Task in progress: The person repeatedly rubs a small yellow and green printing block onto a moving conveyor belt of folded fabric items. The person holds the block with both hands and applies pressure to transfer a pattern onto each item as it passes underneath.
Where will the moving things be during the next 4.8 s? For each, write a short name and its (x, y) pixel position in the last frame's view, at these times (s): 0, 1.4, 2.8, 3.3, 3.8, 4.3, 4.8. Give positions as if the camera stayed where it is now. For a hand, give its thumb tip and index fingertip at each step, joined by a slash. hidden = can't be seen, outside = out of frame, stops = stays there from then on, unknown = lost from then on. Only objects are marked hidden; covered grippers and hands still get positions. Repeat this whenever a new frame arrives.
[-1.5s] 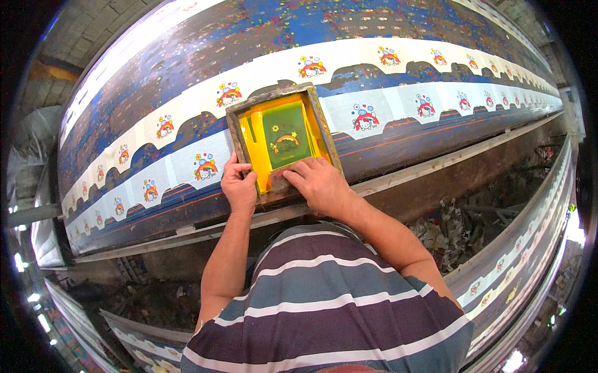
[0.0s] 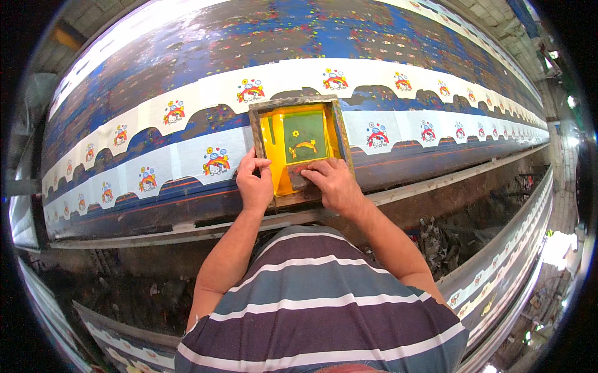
wooden screen printing frame with yellow ink: (301, 149) (367, 137) (368, 138) (372, 137) (370, 139) (393, 132) (417, 132)
small brown wooden squeegee: (306, 174) (372, 168) (375, 127) (377, 134) (385, 169) (401, 164) (423, 161)
left hand: (265, 166)/(266, 163) (329, 159)/(329, 149) (339, 158)/(340, 155) (344, 158)/(345, 157) (342, 158)/(343, 155) (362, 151)/(365, 148) (387, 150)/(389, 145)
right hand: (319, 184)/(305, 172) (406, 177)/(409, 165) (386, 131)/(374, 122) (391, 137)/(378, 129) (392, 183)/(385, 171) (422, 169)/(426, 156) (445, 166)/(448, 155)

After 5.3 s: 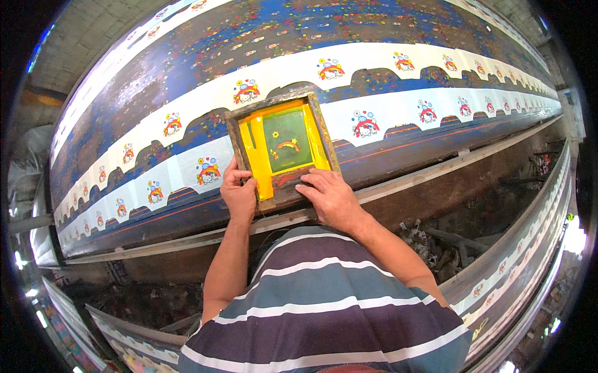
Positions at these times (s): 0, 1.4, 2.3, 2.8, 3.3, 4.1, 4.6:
wooden screen printing frame with yellow ink: (283, 149) (291, 146) (315, 136) (357, 129) (352, 133) (356, 130) (357, 130)
small brown wooden squeegee: (295, 184) (291, 146) (331, 173) (368, 161) (374, 160) (367, 129) (361, 110)
left hand: (254, 178)/(249, 174) (266, 173)/(264, 173) (282, 165)/(281, 163) (321, 157)/(320, 152) (322, 159)/(321, 154) (328, 157)/(328, 154) (326, 155)/(326, 153)
right hand: (311, 198)/(301, 187) (307, 147)/(288, 141) (365, 174)/(366, 160) (406, 167)/(407, 153) (384, 175)/(376, 163) (380, 138)/(365, 126) (372, 114)/(358, 105)

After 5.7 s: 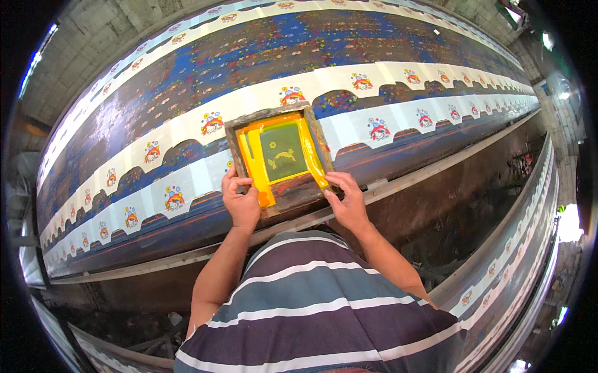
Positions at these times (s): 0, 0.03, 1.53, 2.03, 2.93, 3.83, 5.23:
wooden screen printing frame with yellow ink: (279, 159) (285, 156) (314, 148) (315, 147) (314, 148) (370, 132) (364, 133)
small brown wooden squeegee: (295, 190) (301, 189) (331, 176) (312, 128) (326, 174) (384, 159) (377, 126)
left hand: (247, 187)/(245, 184) (254, 183)/(253, 180) (286, 174)/(284, 169) (289, 172)/(287, 171) (288, 176)/(287, 171) (345, 157)/(346, 152) (341, 156)/(342, 153)
right hand: (323, 194)/(324, 178) (330, 189)/(330, 174) (345, 179)/(328, 171) (325, 130)/(309, 121) (337, 185)/(324, 175) (410, 159)/(409, 146) (387, 131)/(377, 122)

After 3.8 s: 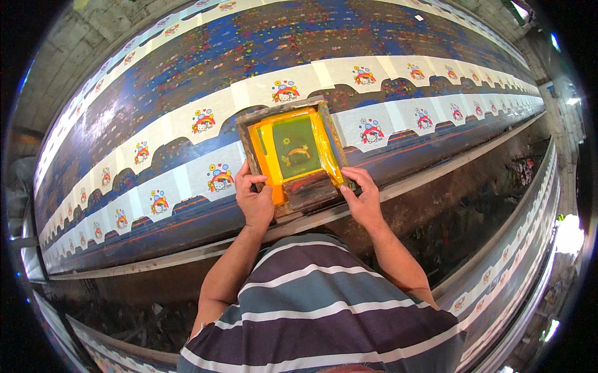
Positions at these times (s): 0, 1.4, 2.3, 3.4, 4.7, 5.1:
wooden screen printing frame with yellow ink: (292, 157) (294, 154) (298, 155) (363, 136) stops
small brown wooden squeegee: (308, 188) (298, 150) (306, 184) (377, 168) (385, 161) (381, 155)
left hand: (265, 185)/(263, 180) (264, 182)/(264, 179) (272, 183)/(271, 181) (332, 163)/(333, 159) (333, 169)/(334, 164) (337, 167)/(338, 162)
right hand: (343, 188)/(343, 172) (313, 155)/(298, 145) (324, 188)/(308, 180) (405, 166)/(405, 151) (396, 167)/(385, 156) (395, 165)/(384, 152)

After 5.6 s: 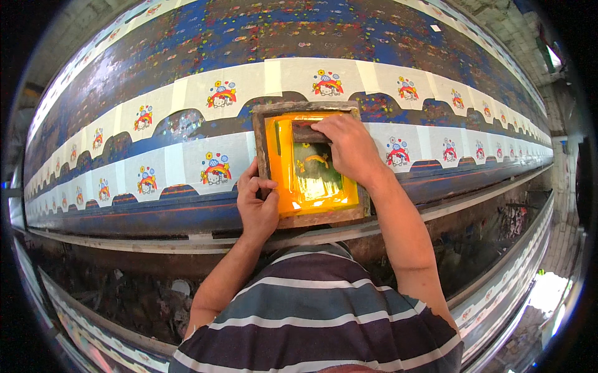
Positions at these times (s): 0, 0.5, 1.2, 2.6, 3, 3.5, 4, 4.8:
wooden screen printing frame with yellow ink: (311, 163) (309, 162) (378, 156) (376, 151) (380, 153) (386, 154) (385, 152) (439, 151)
small brown wooden squeegee: (316, 132) (315, 203) (385, 197) (403, 195) (397, 157) (395, 140) (399, 193) (440, 182)
left hand: (271, 192)/(272, 187) (270, 190)/(270, 186) (335, 180)/(338, 177) (342, 177)/(342, 174) (346, 174)/(348, 173) (352, 174)/(355, 173) (351, 177)/(354, 172) (407, 168)/(411, 165)
right hand: (333, 141)/(318, 126) (328, 220)/(316, 204) (414, 200)/(419, 185) (410, 205)/(405, 190) (407, 164)/(399, 152) (405, 146)/(395, 134) (405, 209)/(404, 195) (462, 187)/(467, 175)

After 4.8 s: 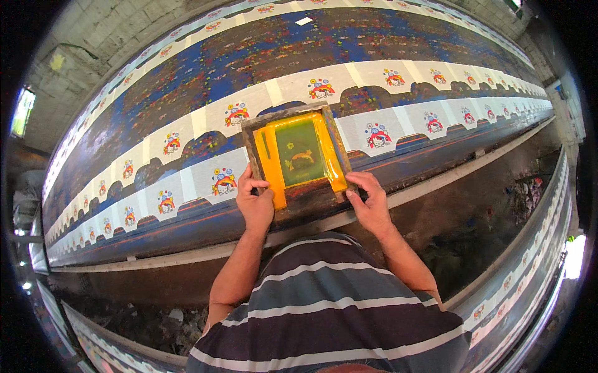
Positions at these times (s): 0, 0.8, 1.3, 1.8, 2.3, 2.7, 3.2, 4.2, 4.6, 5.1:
wooden screen printing frame with yellow ink: (296, 160) (300, 161) (302, 160) (303, 162) (303, 162) (302, 161) (327, 151) (364, 143) stops
small brown wooden squeegee: (308, 196) (308, 194) (314, 195) (307, 166) (299, 142) (310, 193) (342, 184) (391, 170) (389, 168) (380, 144)
left hand: (267, 190)/(265, 186) (270, 191)/(268, 188) (273, 186)/(273, 185) (276, 185)/(275, 186) (275, 187)/(274, 186) (273, 188)/(271, 185) (295, 182)/(295, 177) (337, 171)/(335, 165) (339, 172)/(337, 166) (342, 169)/(341, 166)
right hand: (350, 193)/(349, 177) (325, 204)/(307, 191) (332, 206)/(315, 191) (325, 174)/(308, 161) (316, 147)/(297, 138) (324, 206)/(309, 192) (380, 183)/(381, 167) (401, 184)/(394, 170) (402, 175)/(388, 162) (392, 154)/(380, 141)

